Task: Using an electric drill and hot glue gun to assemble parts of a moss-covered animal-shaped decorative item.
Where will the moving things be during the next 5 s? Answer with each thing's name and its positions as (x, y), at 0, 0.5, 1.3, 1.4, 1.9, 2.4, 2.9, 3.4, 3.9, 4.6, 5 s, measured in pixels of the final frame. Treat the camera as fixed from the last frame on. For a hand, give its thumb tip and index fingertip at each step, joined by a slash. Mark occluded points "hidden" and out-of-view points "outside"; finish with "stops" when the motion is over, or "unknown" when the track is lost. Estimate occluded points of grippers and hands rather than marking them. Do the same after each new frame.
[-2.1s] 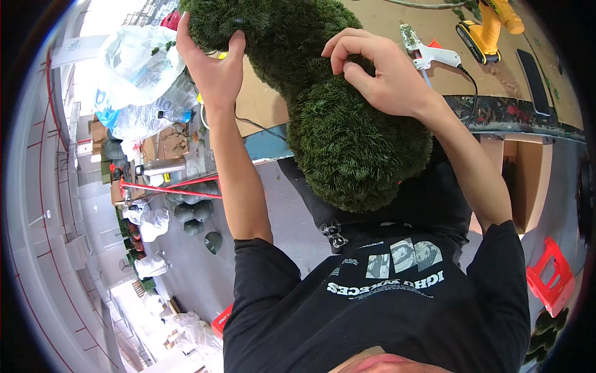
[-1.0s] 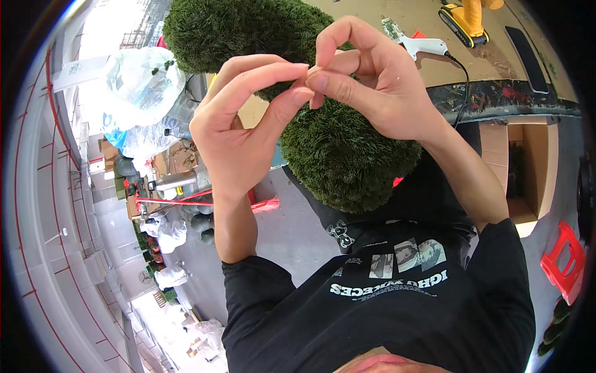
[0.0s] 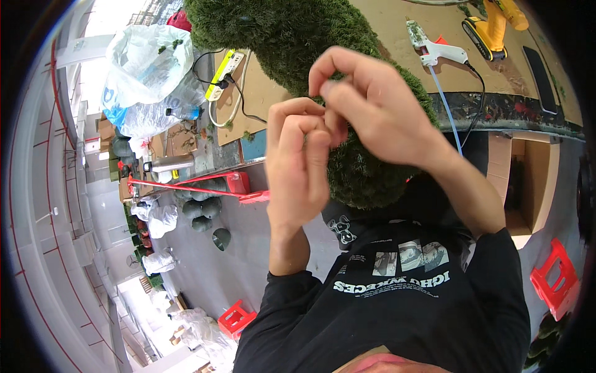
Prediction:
moss-covered animal figure: (333, 79) (331, 72) (333, 75) (333, 76) (334, 79) (333, 79) (331, 77) (331, 66) (328, 66) (328, 71) (328, 71)
yellow cordless drill: (498, 17) (498, 17) (498, 17) (498, 17) (498, 17) (498, 17) (498, 17) (500, 8) hidden (334, 67) (322, 57)
left hand: (318, 124)/(320, 128) outside (224, 5)/outside (232, 7)/outside (241, 4)/outside (241, 7)/(249, 7) (238, 3)/outside (245, 3)/(257, 5) (236, 3)/(251, 7) (246, 4)/(255, 6) (248, 2)/(257, 6)
right hand: (326, 90)/(316, 97) (265, 9)/(294, 1) (265, 9)/(284, 4) (266, 9)/(285, 4) (263, 13)/(286, 6) (263, 7)/(283, 3) (434, 20)/(428, 24) (483, 17)/(492, 11) (496, 21)/outside (377, 85)/(364, 47) (365, 75)/(354, 36)

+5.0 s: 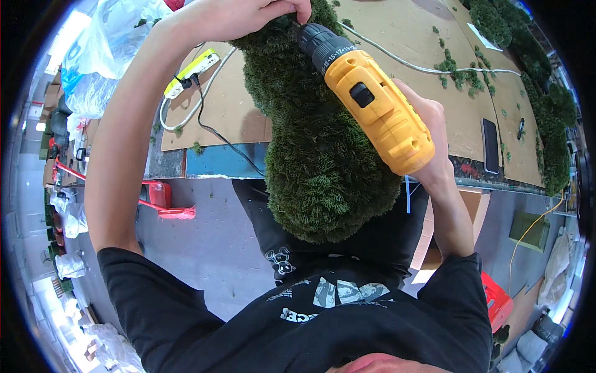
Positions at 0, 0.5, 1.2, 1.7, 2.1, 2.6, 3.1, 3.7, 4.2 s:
yellow cordless drill: (374, 107) (373, 107) (370, 107) (365, 111) (363, 111) (362, 114) (325, 94) (482, 133) (479, 112)

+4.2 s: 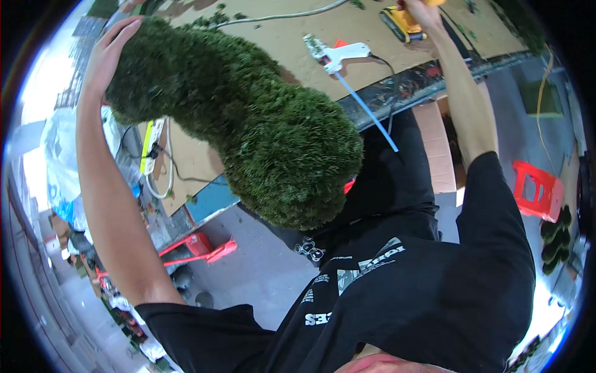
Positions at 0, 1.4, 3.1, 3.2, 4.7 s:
moss-covered animal figure: (244, 104) (251, 122) (255, 111) (250, 114) (247, 118)
yellow cordless drill: (414, 9) (400, 5) stops
left hand: (132, 23)/(138, 20) (146, 76)/(160, 68) (163, 77)/(160, 60) (161, 79)/(158, 61) (158, 79)/(157, 64)
right hand: outside (171, 69)/(182, 56) (192, 58)/(212, 49) (179, 65)/(201, 53) (346, 48)/(333, 35)

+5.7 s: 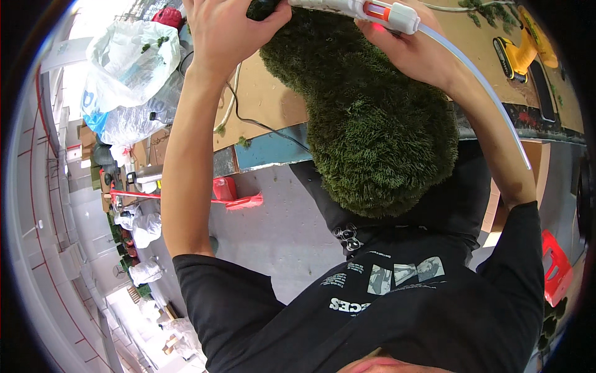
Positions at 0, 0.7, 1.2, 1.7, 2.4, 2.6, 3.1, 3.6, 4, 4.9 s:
moss-covered animal figure: (349, 79) (346, 80) (346, 79) (346, 78) (346, 78) (346, 79) (350, 79) (355, 69) (359, 66) (355, 74)
white hot glue gun: (359, 8) (345, 7) (343, 8) (340, 9) (331, 12) (337, 13) (478, 50) (477, 72) stops
right hand: (366, 25)/(373, 19) (364, 23)/(369, 16) (362, 23)/(369, 15) (361, 25)/(372, 16) (356, 29)/(366, 16) (361, 32)/(370, 17) (471, 60)/(469, 44) (471, 45)/(468, 34) (475, 18)/(474, 15) (413, 8)/outside

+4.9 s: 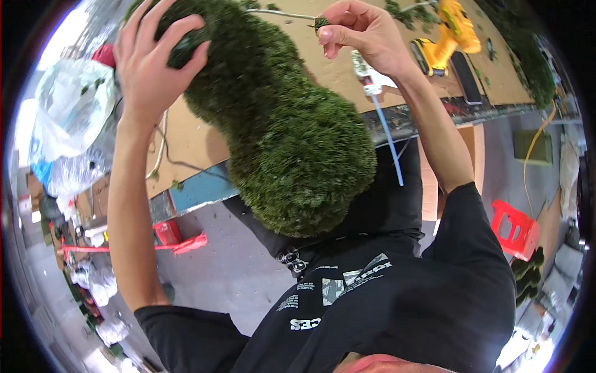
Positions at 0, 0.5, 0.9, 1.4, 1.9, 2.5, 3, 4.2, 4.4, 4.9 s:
moss-covered animal figure: (265, 107) (259, 114) (254, 114) (250, 115) (245, 115) (239, 120) (243, 119) (233, 112) (234, 112) (238, 114)
small green moss sprig: (320, 23) (199, 39) (200, 37) (198, 37) (203, 31) hidden hidden hidden hidden hidden
left hand: (196, 32)/(199, 15) (194, 46)/(191, 23) (198, 46)/(197, 20) (197, 47)/(195, 20) (201, 46)/(196, 20) (199, 41)/(190, 20) (199, 42)/(189, 22) (179, 26)/outside (180, 26)/outside (175, 31)/outside
right hand: (318, 32)/(319, 23) (203, 42)/(202, 40) (209, 35)/(210, 35) (205, 33)/(208, 34) (208, 29)/(213, 31) (204, 29)/(207, 32) (204, 25)/(211, 19) (208, 27)/(217, 23) (207, 27)/(216, 22) (209, 41)/(209, 26)

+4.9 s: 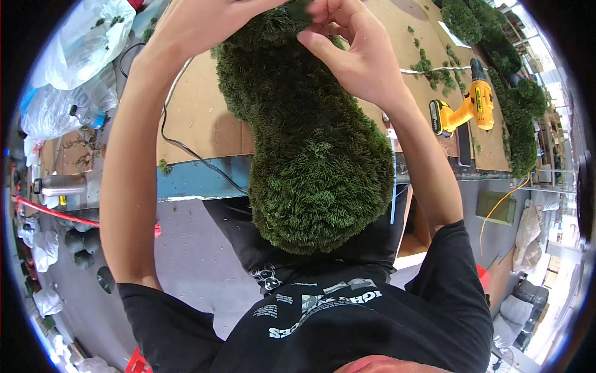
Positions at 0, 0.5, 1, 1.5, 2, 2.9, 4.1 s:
moss-covered animal figure: (300, 114) (315, 117) (316, 117) (306, 116) (304, 111) (338, 129) (351, 138)
left hand: outside (273, 3)/outside (268, 0)/outside outside outside outside (259, 34)/outside
right hand: (308, 27)/(318, 14) (294, 13)/(311, 13) (301, 13)/(315, 13) (292, 12)/(308, 12) (290, 10)/(324, 11) (310, 40)/(347, 22) outside/(342, 5)

